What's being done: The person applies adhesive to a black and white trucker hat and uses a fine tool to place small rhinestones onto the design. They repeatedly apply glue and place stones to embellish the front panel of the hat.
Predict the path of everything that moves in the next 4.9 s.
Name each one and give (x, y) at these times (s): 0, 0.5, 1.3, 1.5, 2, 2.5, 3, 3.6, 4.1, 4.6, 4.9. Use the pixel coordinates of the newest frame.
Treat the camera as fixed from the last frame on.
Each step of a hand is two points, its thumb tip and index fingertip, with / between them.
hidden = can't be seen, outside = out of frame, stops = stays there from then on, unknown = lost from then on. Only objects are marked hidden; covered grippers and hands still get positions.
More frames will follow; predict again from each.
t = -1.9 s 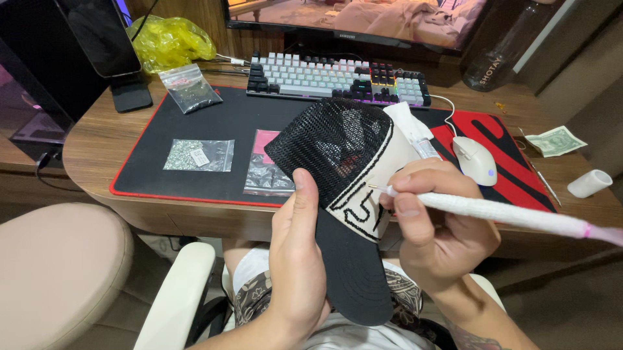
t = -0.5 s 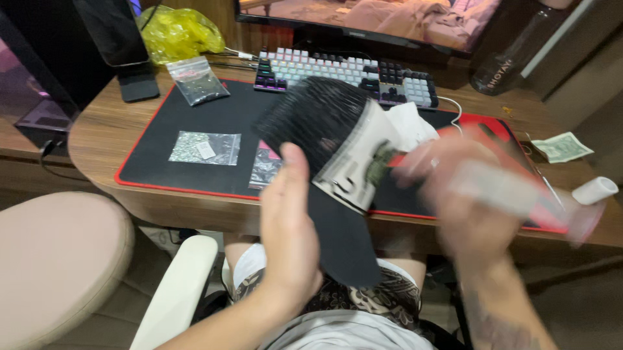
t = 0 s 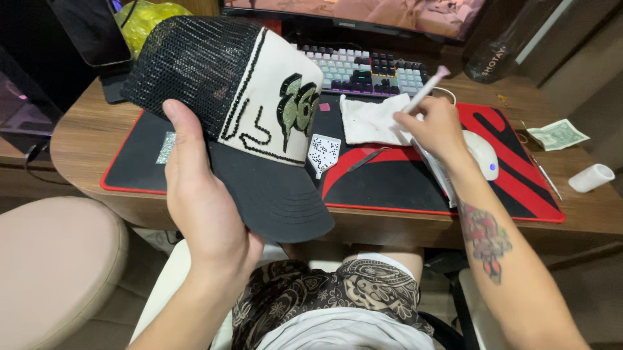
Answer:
black and white trucker hat: (238, 119) (251, 125) (317, 156) (316, 156) (315, 158) (322, 162) (317, 157) (217, 105) (224, 112) (229, 113) (230, 114)
white rhinestone picker pen with pink end: (421, 96) (415, 88) (404, 239) (405, 241) (404, 235) (487, 173) (499, 123) (391, 129) (360, 119) (348, 122) (346, 117)
left hand: (167, 111)/(212, 86) (184, 112)/(232, 87) (283, 170)/(301, 234) (285, 173)/(298, 233) (284, 171)/(308, 237) (261, 136)/(300, 132) (260, 130)/(303, 131) (138, 89)/(185, 74) (149, 93)/(193, 76) (159, 93)/(199, 80) (160, 94)/(200, 81)
right hand: (394, 114)/(398, 114) (392, 112)/(396, 112) (346, 261)/(358, 247) (345, 266)/(358, 253) (347, 262)/(360, 247) (418, 182)/(424, 166) (455, 113)/(449, 119) (358, 139)/(356, 144) (337, 138)/(337, 145) (325, 142)/(324, 148) (324, 137)/(326, 144)

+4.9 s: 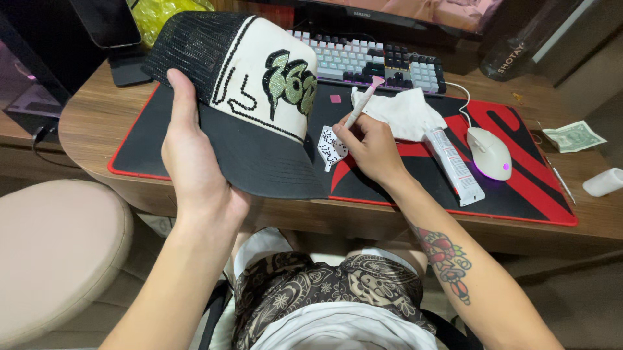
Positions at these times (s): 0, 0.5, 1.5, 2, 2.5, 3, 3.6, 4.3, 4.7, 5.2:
black and white trucker hat: (243, 99) (246, 100) (303, 133) (351, 171) (351, 173) (350, 173) (349, 173) (342, 166) stops
white rhinestone picker pen with pink end: (358, 108) (356, 110) (483, 115) (515, 194) (508, 198) (504, 198) (502, 194) (516, 143) (492, 140) (484, 148)
left hand: (173, 74)/(214, 63) (176, 76)/(219, 64) (249, 107)/(294, 108) (302, 150)/(359, 157) (302, 152)/(355, 163) (302, 152)/(360, 155) (301, 151)/(360, 152) (291, 137)/(327, 135) (290, 135)/(327, 131) (294, 135)/(331, 137)
right hand: (335, 128)/(336, 135) (334, 129)/(335, 137) (422, 120)/(412, 127) (415, 164)/(413, 162) (413, 169)/(410, 165) (409, 169)/(407, 166) (406, 167)/(402, 166) (432, 132)/(427, 134) (415, 135)/(414, 133) (408, 141)/(410, 138)

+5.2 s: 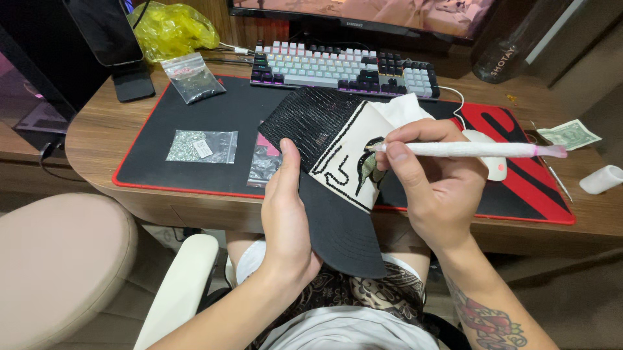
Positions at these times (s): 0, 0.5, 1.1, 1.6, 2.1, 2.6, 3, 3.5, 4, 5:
black and white trucker hat: (333, 169) (333, 170) (332, 170) (333, 170) (323, 162) (272, 130) (252, 122) (244, 118) (286, 138) (312, 153)
white rhinestone picker pen with pink end: (467, 150) (463, 153) (462, 154) (466, 152) (506, 130) (389, 179) stops
left hand: (286, 143)/(323, 144) (287, 144)/(324, 141) (287, 143)/(325, 141) (288, 141)/(327, 143) (272, 136)/(307, 137) (206, 110)/(245, 98) (184, 102)/(228, 86) (175, 101)/(219, 81) (224, 116)/(271, 105) (253, 128)/(291, 115)
right hand: (395, 145)/(397, 142) (389, 148)/(391, 145) (388, 148)/(389, 148) (393, 146)/(395, 145) (431, 122)/(434, 112) (406, 171)/(408, 169) (404, 171)/(399, 158) (408, 159)/(404, 151) (422, 152)/(444, 143) (423, 163)/(444, 148)

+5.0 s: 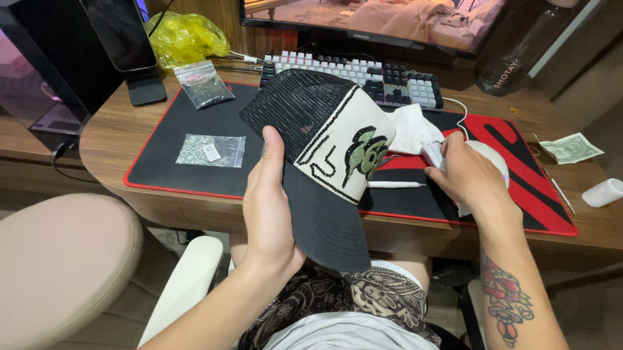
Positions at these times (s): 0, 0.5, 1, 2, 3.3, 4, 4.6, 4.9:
black and white trucker hat: (321, 158) (324, 160) (317, 157) (364, 195) stops
B-7000 glue tube: (448, 173) (458, 158) (528, 112) (544, 223) (520, 248) stops
left hand: (267, 133)/(301, 122) (271, 135)/(293, 130) (266, 133)/(305, 124) (312, 157)/(347, 172) (315, 164)/(363, 161) (315, 164)/(361, 167) stops
right hand: (428, 172)/(448, 157) (443, 157)/(452, 149) (534, 144)/(574, 57) (482, 216)/(491, 175) (432, 225)/(448, 181) (433, 226)/(449, 180) (432, 223)/(450, 178) (432, 221)/(447, 179)

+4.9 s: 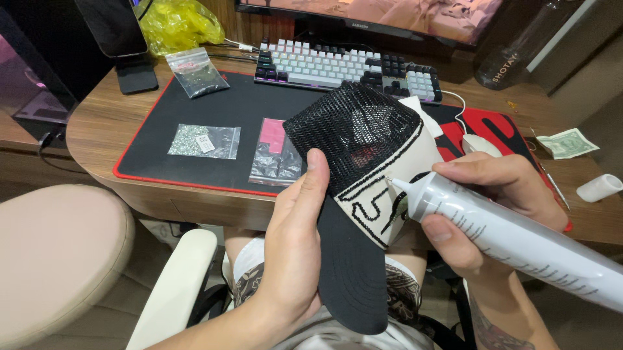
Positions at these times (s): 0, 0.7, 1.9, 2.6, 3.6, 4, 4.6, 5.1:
left hand: (314, 155)/(361, 157) (314, 155)/(361, 158) (313, 154)/(363, 161) (311, 156)/(347, 166) (314, 154)/(353, 184) (313, 155)/(360, 172) (315, 155)/(355, 183) (315, 155)/(355, 178)

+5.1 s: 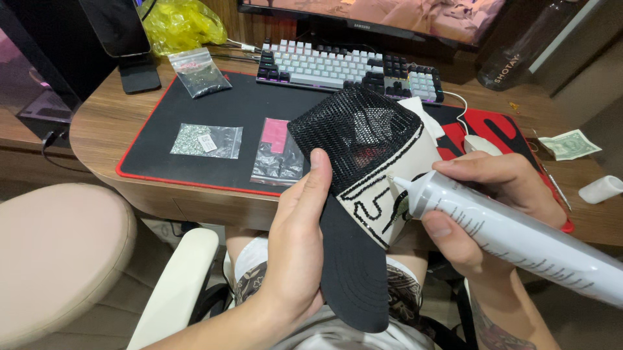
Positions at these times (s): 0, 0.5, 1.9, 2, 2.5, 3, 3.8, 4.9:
black and white trucker hat: (364, 192) (364, 192) (311, 150) (304, 145) (293, 141) (295, 142) (264, 119) (240, 109)
white rhinestone picker pen with pink end: hidden hidden (389, 176) (389, 176) (389, 176) (389, 176) (389, 176) (391, 131)
B-7000 glue tube: (522, 238) (521, 237) (568, 130) (545, 121) (471, 101) (444, 142) (424, 146) (444, 157)
left hand: (317, 154)/(357, 178) (317, 155)/(361, 174) (254, 117)/(298, 119) (248, 115)/(288, 111) (239, 110)/(276, 107) (241, 111)/(277, 107) (201, 93)/(240, 83) (169, 82)/(218, 69)
right hand: (434, 211)/(451, 169) (432, 212)/(449, 169) (505, 91)/(543, 89) (475, 104)/(504, 96) (481, 130)/(494, 77) (429, 156)/(450, 120) (406, 147)/(401, 132) (370, 131)/(364, 123)

